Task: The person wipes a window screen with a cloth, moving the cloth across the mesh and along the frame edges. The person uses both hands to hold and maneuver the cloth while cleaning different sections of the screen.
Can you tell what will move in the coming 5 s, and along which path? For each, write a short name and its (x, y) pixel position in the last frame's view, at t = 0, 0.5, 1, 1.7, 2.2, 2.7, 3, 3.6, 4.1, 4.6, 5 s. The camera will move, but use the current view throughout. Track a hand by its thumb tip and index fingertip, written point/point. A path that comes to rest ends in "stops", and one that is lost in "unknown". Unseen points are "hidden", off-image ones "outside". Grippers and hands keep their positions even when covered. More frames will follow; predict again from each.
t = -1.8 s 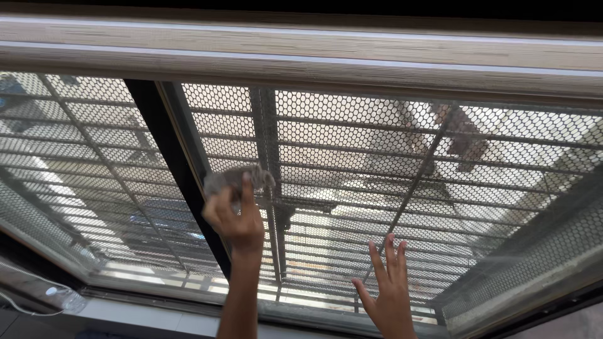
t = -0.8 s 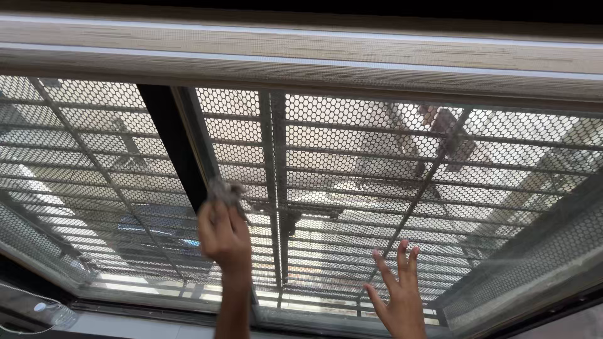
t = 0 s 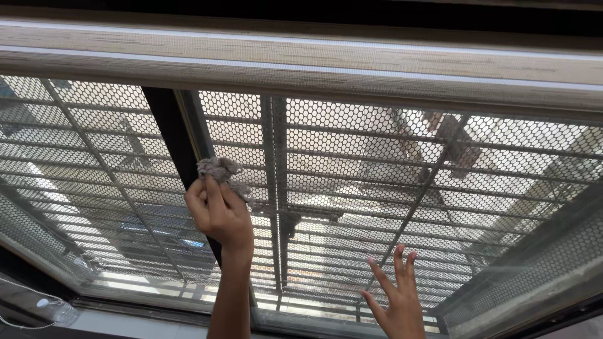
grey cleaning cloth: (222, 175) (246, 174) (229, 176) (235, 204) (308, 217) (364, 229) (241, 210) (238, 217) (351, 233) (333, 238) (376, 284)
left hand: (225, 185)/(214, 174) (258, 189)/(250, 182) (240, 195)/(237, 191) (240, 216)/(232, 210) (312, 229)/(308, 224) (360, 241)/(362, 232) (251, 229)/(244, 223) (254, 236)/(245, 228) (340, 244)/(337, 242) (336, 249)/(333, 239) (373, 278)/(376, 267)
right hand: (363, 292)/(368, 255) (365, 290)/(364, 261) (373, 291)/(373, 266) (375, 290)/(375, 267) (374, 287)/(376, 262) (376, 289)/(379, 270) (375, 294)/(375, 273) (372, 290)/(375, 273) (372, 284)/(373, 271) (389, 281)/(387, 273) (388, 280)/(388, 263)

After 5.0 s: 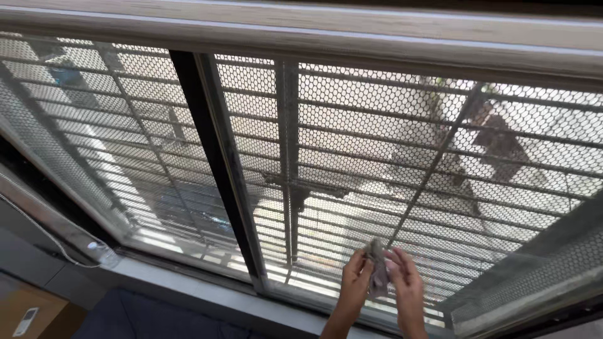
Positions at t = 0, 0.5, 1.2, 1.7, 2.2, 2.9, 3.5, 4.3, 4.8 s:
grey cleaning cloth: (377, 266) (370, 261) (364, 267) (368, 270) (325, 187) (286, 171) (252, 126) (290, 190) (310, 196)
left hand: (374, 260)/(378, 250) (357, 260)/(360, 256) (367, 280)/(363, 265) (376, 271)/(353, 251) (331, 194)/(333, 181) (284, 171)/(286, 163) (258, 145)/(261, 128) (293, 189)/(298, 182) (314, 197)/(309, 194)
right hand: (390, 265)/(393, 250) (382, 263)/(385, 248) (375, 276)/(375, 265) (385, 280)/(387, 270) (402, 245)/(417, 234) (407, 248)/(419, 236) stops

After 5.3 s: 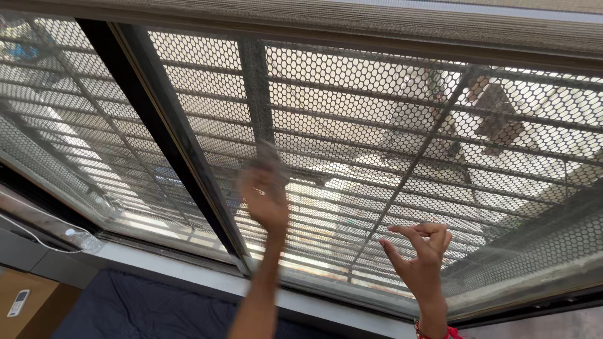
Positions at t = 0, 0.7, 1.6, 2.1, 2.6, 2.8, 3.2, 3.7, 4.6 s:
grey cleaning cloth: (267, 164) (325, 183) (272, 167) (366, 203) (359, 194) (351, 196) (258, 172) (212, 166) (412, 243)
left hand: (271, 180)/(273, 173) (325, 191)/(320, 187) (288, 187)/(282, 181) (360, 207)/(355, 196) (355, 203)/(349, 192) (342, 200)/(335, 194) (277, 189)/(263, 179) (224, 179)/(217, 166) (403, 260)/(407, 240)
right hand: (378, 244)/(390, 230) (375, 244)/(389, 228) (374, 244)/(390, 230) (381, 240)/(393, 232) (382, 244)/(394, 232) (384, 243)/(397, 234) (382, 251)/(393, 238) (383, 249)/(394, 239) (407, 256)/(417, 235)

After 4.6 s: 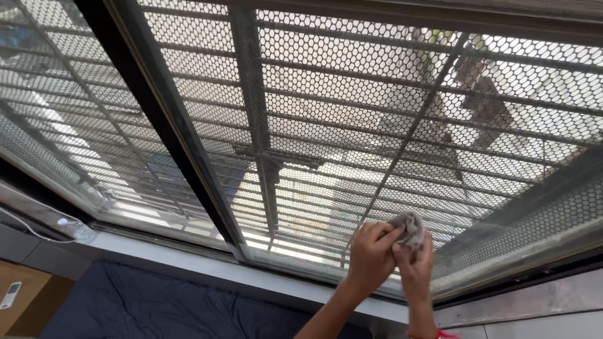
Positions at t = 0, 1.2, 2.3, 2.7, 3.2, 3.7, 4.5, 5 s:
grey cleaning cloth: (407, 230) (368, 244) (389, 263) (367, 264) (473, 257) (501, 201) (425, 198) (459, 210)
left hand: (398, 246)/(403, 226) (365, 266)/(359, 256) (382, 287)/(376, 268) (356, 281)/(341, 259) (349, 251)/(329, 224) (369, 207)/(368, 156) (360, 215)/(361, 159) (358, 215)/(362, 159)
right hand: (402, 243)/(412, 223) (373, 255)/(371, 244) (400, 277)/(393, 259) (383, 276)/(378, 256) (461, 262)/(482, 251) (488, 210)/(503, 183) (433, 214)/(436, 202) (454, 225)/(474, 213)

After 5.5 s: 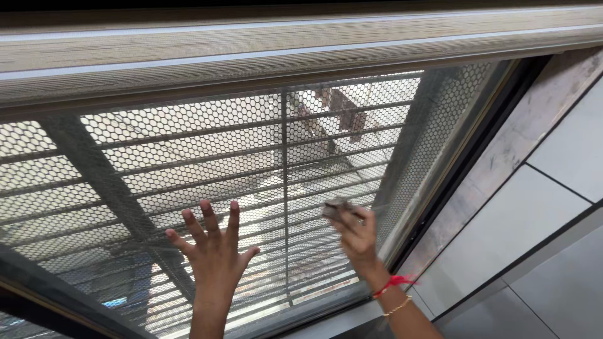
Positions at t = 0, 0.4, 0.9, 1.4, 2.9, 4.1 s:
grey cleaning cloth: (338, 211) (351, 193) (377, 189) (394, 183) (438, 150) (414, 170)
right hand: (344, 219)/(341, 212) (357, 200)/(367, 191) (377, 198)/(384, 191) (395, 195)/(395, 188) (437, 167)/(431, 151) (413, 191)/(405, 175)

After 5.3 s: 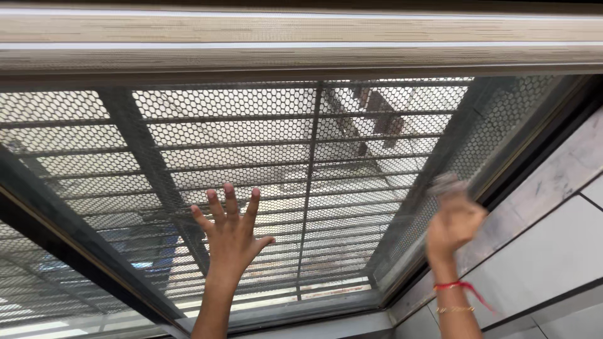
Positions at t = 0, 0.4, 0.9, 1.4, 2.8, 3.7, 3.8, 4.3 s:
grey cleaning cloth: (447, 187) (413, 209) (406, 205) (393, 207) (416, 196) (461, 190) (456, 188) (452, 197)
left hand: (275, 241)/(254, 193) (277, 241)/(254, 197) (290, 248)/(265, 211) stops
right hand: (439, 202)/(446, 200) (411, 215)/(423, 215) (405, 219)/(408, 208) (395, 223)/(397, 220) (404, 218)/(407, 201) (443, 210)/(447, 202) (433, 209)/(439, 199) (440, 213)/(441, 201)

